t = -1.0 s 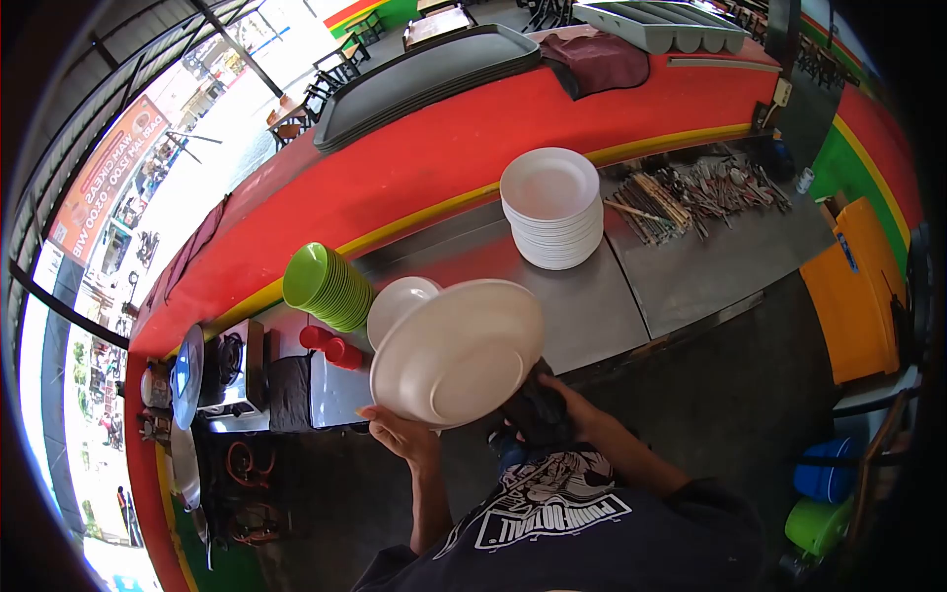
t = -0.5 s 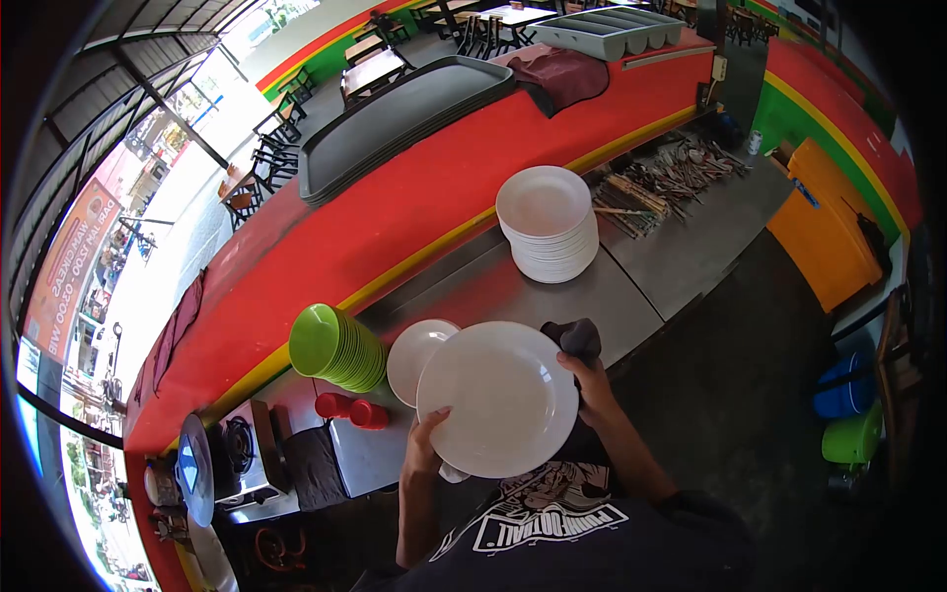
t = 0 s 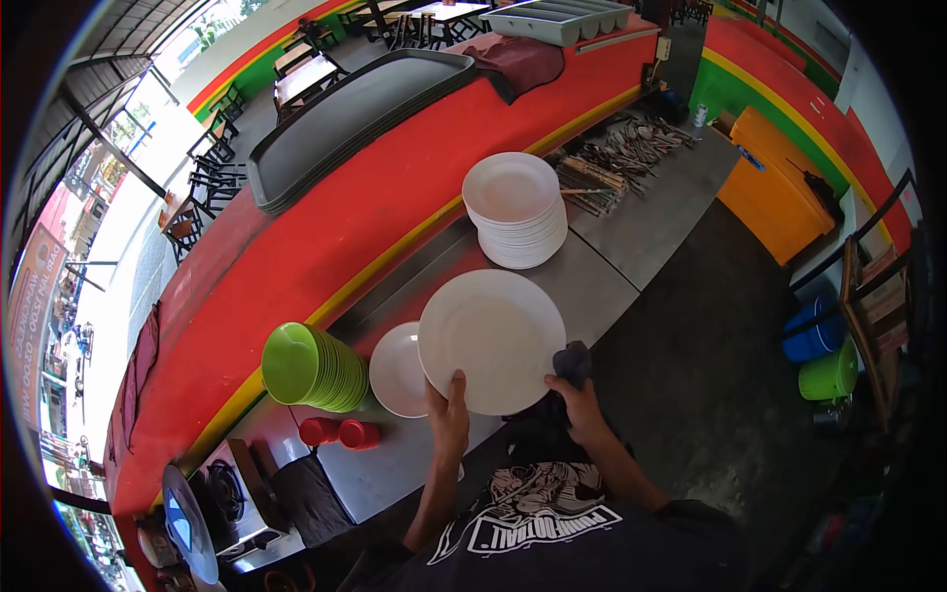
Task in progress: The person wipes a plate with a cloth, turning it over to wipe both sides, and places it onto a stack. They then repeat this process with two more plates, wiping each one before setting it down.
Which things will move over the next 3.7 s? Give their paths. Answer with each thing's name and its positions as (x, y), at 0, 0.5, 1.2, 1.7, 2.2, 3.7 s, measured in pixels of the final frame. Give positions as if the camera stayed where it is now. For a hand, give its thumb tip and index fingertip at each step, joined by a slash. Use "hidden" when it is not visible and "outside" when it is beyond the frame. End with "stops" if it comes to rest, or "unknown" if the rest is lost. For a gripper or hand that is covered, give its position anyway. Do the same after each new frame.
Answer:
white plate: (491, 342) (495, 254) (520, 177) (514, 173) (515, 179) (492, 199)
dark gray cloth: (571, 367) (566, 275) (574, 198) (570, 196) (572, 199) (467, 362)
left hand: (458, 373)/(441, 352) (471, 290)/(461, 286) (503, 208)/(502, 220) (502, 209)/(518, 230) (508, 215)/(524, 235) (410, 406)/(383, 402)
right hand: (551, 376)/(549, 364) (550, 277)/(545, 272) (562, 191)/(560, 197) (553, 191)/(556, 193) (556, 197)/(559, 197) (453, 371)/(460, 359)

